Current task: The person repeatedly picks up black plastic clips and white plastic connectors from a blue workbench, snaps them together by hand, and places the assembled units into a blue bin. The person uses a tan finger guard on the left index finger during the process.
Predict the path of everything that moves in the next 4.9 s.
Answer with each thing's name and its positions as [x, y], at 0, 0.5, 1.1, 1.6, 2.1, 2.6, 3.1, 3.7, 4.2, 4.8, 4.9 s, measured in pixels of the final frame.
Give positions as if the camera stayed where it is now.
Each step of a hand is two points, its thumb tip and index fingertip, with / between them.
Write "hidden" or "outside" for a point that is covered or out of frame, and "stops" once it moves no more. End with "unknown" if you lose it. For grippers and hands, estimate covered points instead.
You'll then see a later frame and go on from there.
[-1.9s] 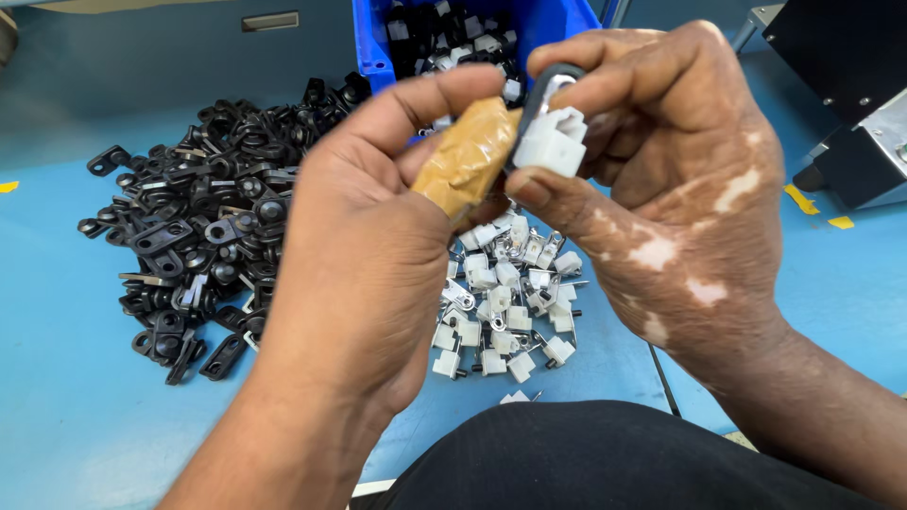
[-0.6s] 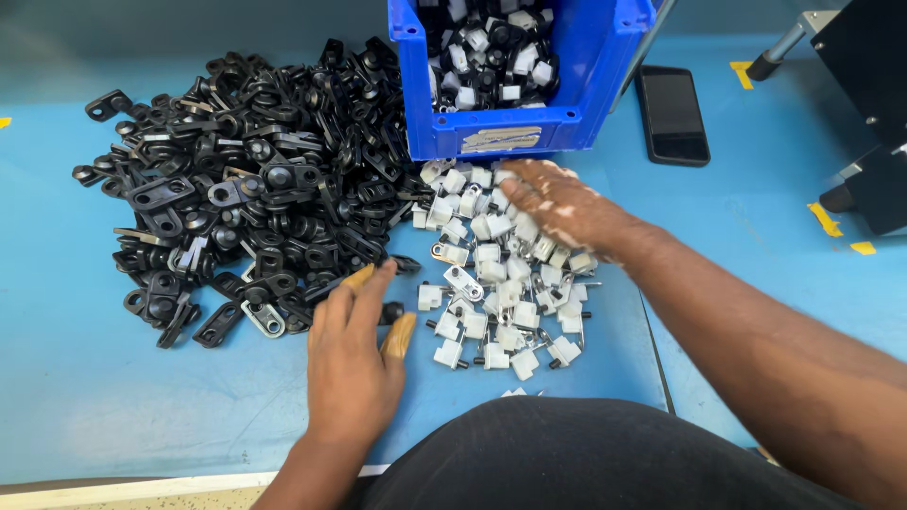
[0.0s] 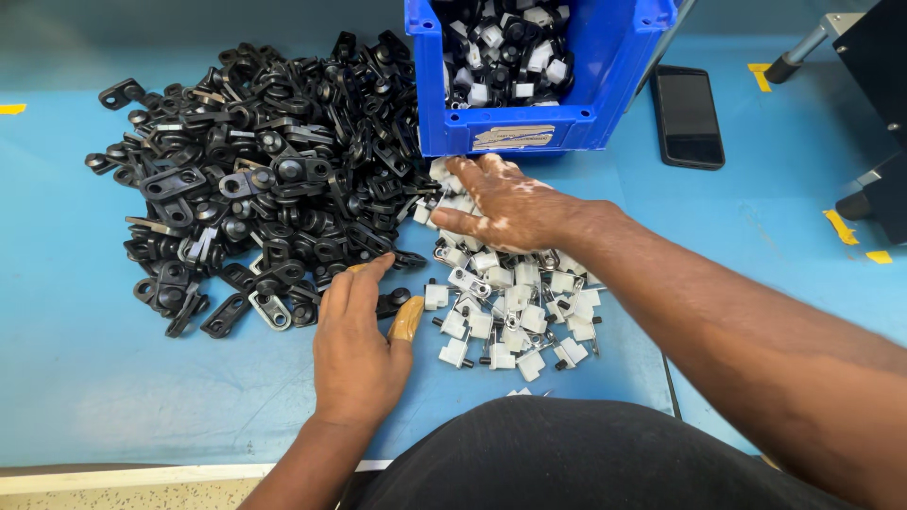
pile of white connectors: [513, 290] [509, 302] [510, 294] [515, 299] [529, 318] [523, 326] [550, 304] stops
pile of black clips: [266, 177] [266, 177] [266, 177] [266, 177] [307, 192] [301, 200] [315, 202] [323, 205] [311, 201] [328, 212] [328, 204]
white plastic connector: hidden hidden hidden hidden hidden hidden hidden hidden hidden [597, 237] [645, 248]
left hand: [402, 322]/[387, 260] [404, 318]/[383, 258] [412, 306]/[402, 247] [409, 319]/[390, 258] [379, 226]/[312, 144] [427, 217]/[365, 132] [473, 227]/[465, 165] [412, 208]/[422, 165] [394, 218]/[399, 191] [382, 216]/[405, 170] [331, 224]/[326, 187]
right hand: [437, 217]/[454, 163] [425, 227]/[435, 179] [562, 226]/[572, 196] [452, 209]/[466, 165] [443, 262]/[436, 214] [431, 319]/[435, 254] [516, 269]/[519, 259] [479, 321]/[472, 299] [434, 320]/[395, 281] [601, 257]/[574, 223] [653, 262]/[628, 234]

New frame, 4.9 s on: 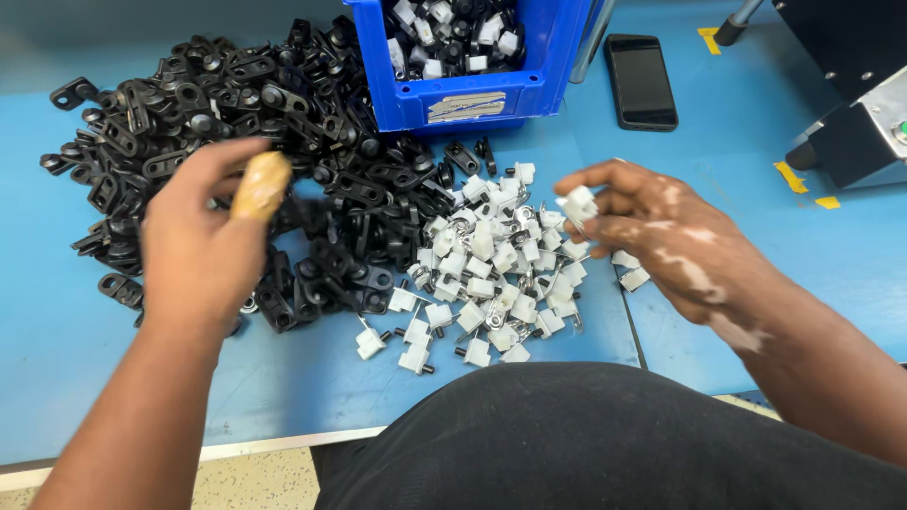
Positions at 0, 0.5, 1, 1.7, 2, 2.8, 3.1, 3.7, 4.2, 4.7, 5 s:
pile of black clips: [248, 173] [275, 173] [272, 169] [281, 167] [265, 182] [245, 159] [260, 169] [261, 146] [283, 156] [297, 166] [271, 154]
white plastic connector: [577, 205] [577, 227] [580, 246] [584, 244] [579, 244] [417, 228] [395, 141] [497, 193] hidden hidden hidden
left hand: [264, 199]/[257, 161] [204, 146]/[179, 121] [198, 100]/[177, 78] [310, 123]/[291, 74] [110, 211]/[106, 213] [377, 135]/[352, 101] [230, 141]/[218, 122] [422, 232]/[428, 202] [389, 216]/[423, 187] [376, 165]/[336, 134] [360, 223]/[385, 145]
right hand: [583, 218]/[562, 193] [580, 251]/[566, 219] [588, 267]/[570, 236] [586, 264]/[572, 239] [577, 265]/[565, 235] [416, 237]/[420, 207] [377, 153]/[366, 91] [472, 210]/[472, 200] [514, 175]/[498, 164] [473, 152]/[487, 117] [421, 210]/[422, 165]

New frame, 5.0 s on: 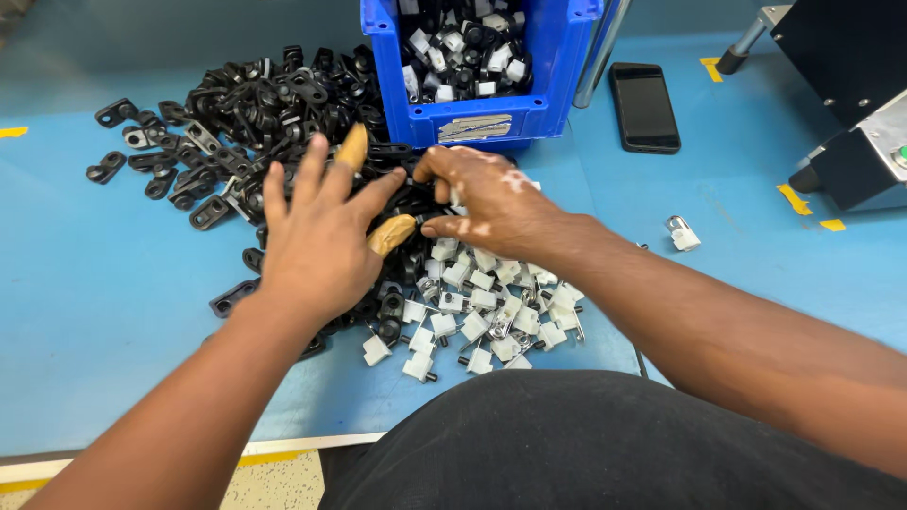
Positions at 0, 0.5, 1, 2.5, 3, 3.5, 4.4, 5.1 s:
pile of black clips: [291, 177] [287, 168] [297, 183] [332, 185] [321, 185] stops
white plastic connector: hidden hidden [605, 259] [648, 276] [635, 241] [643, 197] [608, 191] [610, 181]
black plastic clip: hidden hidden hidden hidden [452, 207] [669, 368] [587, 229] [571, 230]
left hand: [371, 241]/[395, 169] [381, 224]/[368, 152] [368, 331]/[382, 294] [373, 234]/[365, 192] [422, 230]/[432, 178] [661, 345]/[697, 339] [554, 215]/[572, 188] [607, 145]/[620, 94]
right hand: [428, 229]/[429, 187] [409, 229]/[410, 183] [566, 268]/[570, 243] [642, 288]/[637, 279] [635, 259]/[640, 233] [644, 216]/[655, 190] [621, 217]/[619, 176] [592, 207]/[633, 152]

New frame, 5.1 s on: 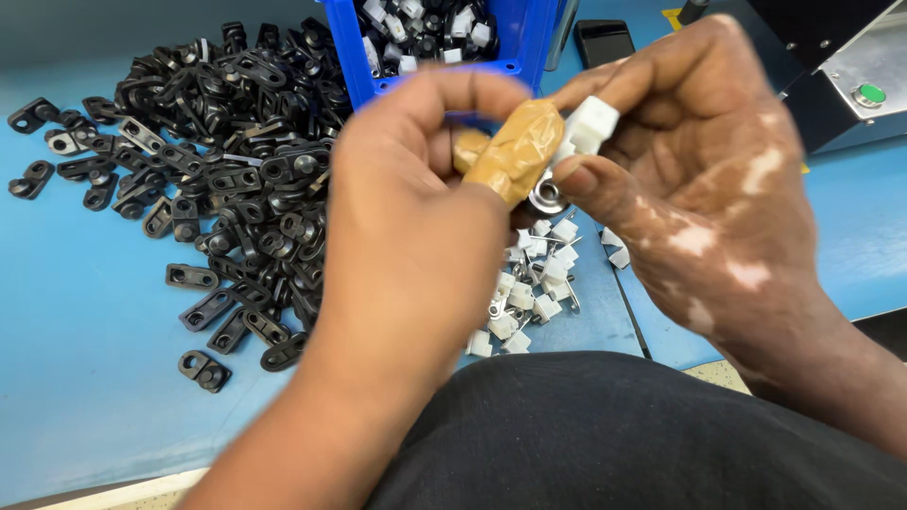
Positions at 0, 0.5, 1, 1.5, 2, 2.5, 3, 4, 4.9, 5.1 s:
white plastic connector: [588, 126] [658, 66] [652, 70] [588, 125] [604, 121] [491, 45] hidden hidden hidden hidden
black plastic clip: [546, 191] [614, 75] [565, 60] [580, 55] [594, 75] [495, 21] hidden hidden hidden hidden
white plastic connector: hidden hidden hidden hidden hidden hidden [484, 228] [535, 109] [567, 115] [589, 108]
black plastic clip: hidden hidden hidden hidden hidden hidden [417, 255] [527, 172] [548, 188] [561, 187]
left hand: [582, 77]/[594, 7] [542, 148]/[531, 97] [563, 6]/outside [534, 98]/[522, 26] [515, 154]/[522, 61] [376, 169]/[346, 133] [418, 200]/[431, 193] [496, 138]/[478, 55] [530, 165]/[530, 121] [534, 159]/[542, 126]
right hand: [568, 160]/[614, 87] [611, 125]/[672, 42] [597, 114]/[626, 71] [561, 151]/[618, 73] [559, 186]/[636, 94] [537, 103]/[565, 21] [492, 246]/[495, 223] [534, 146]/[521, 78] [586, 160]/[570, 104] [604, 160]/[616, 103]

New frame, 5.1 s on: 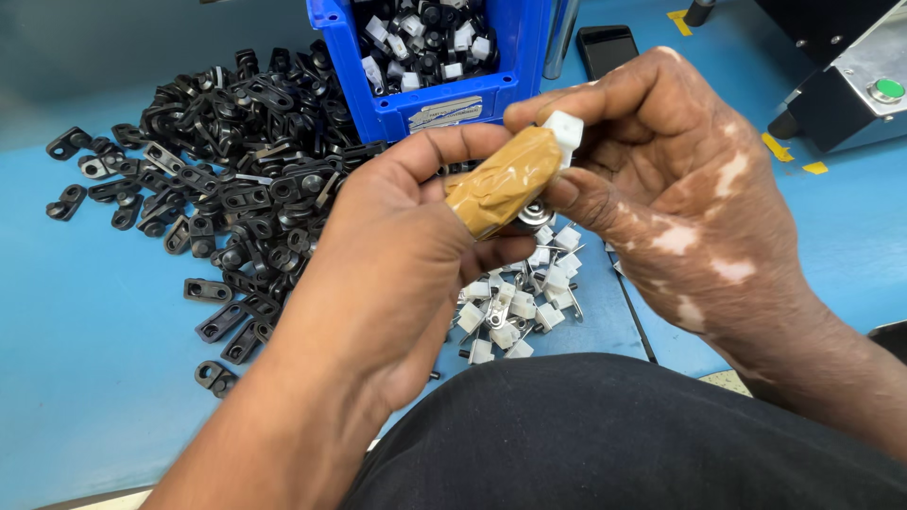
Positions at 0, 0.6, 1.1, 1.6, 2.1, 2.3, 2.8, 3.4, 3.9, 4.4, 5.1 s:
white plastic connector: [561, 135] [616, 127] [605, 131] [573, 173] [571, 193] [560, 324] [481, 60] hidden hidden hidden hidden
black plastic clip: [533, 210] [547, 154] [548, 151] [585, 109] [584, 141] hidden hidden hidden hidden hidden hidden
white plastic connector: hidden hidden hidden hidden hidden hidden [485, 224] [515, 193] [517, 137] [521, 143] [556, 107]
black plastic clip: hidden hidden hidden hidden hidden hidden [353, 216] [529, 368] [476, 184] [510, 205] [512, 162]
left hand: [509, 184]/[518, 153] [532, 134]/[528, 103] [515, 129]/[506, 78] [546, 162]/[547, 58] [519, 187]/[526, 162] [457, 286]/[458, 255] [338, 220]/[322, 205] [448, 385]/[483, 343] [412, 181]/[447, 187] [502, 175]/[487, 101] [489, 151]/[478, 86]
right hand: [564, 187]/[575, 134] [586, 170]/[622, 122] [549, 116]/[569, 88] [557, 221]/[606, 149] [523, 247]/[573, 163] [570, 357]/[567, 319] [477, 241]/[484, 211] [517, 201]/[509, 180] [530, 164]/[532, 106] [532, 167]/[521, 121] [526, 149]/[571, 60]

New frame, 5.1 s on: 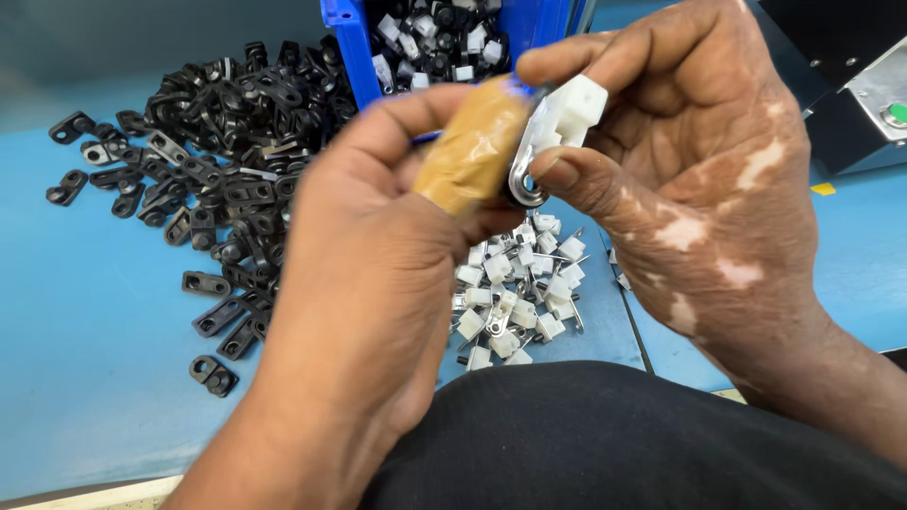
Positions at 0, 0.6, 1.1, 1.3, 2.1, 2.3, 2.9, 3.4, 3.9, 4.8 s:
white plastic connector: [570, 113] [552, 121] [575, 127] [593, 109] [520, 151] [548, 125] [562, 130] [504, 103] hidden hidden
black plastic clip: [522, 167] [506, 159] [532, 148] [533, 104] [489, 144] [524, 93] [544, 92] [481, 107] hidden hidden
small bunch of white connectors: [614, 270] [614, 270] [614, 270] [614, 270] [614, 270] [614, 270] [614, 270] [614, 270] [631, 250] [550, 170]
left hand: [498, 156]/[489, 89] [467, 155]/[468, 120] [505, 147]/[493, 97] [493, 101]/[487, 43] [485, 100]/[476, 8] [486, 90]/[490, 12] [497, 106]/[464, 19] [366, 264]/[374, 224] [392, 255]/[393, 225] [387, 248]/[376, 206]
right hand: [538, 154]/[587, 66] [533, 173]/[591, 105] [520, 177]/[605, 96] [524, 135]/[597, 71] [509, 188]/[539, 112] [532, 191]/[582, 93] [524, 190]/[608, 98] [504, 150]/[534, 63] [593, 262]/[609, 214] [511, 164]/[518, 171]

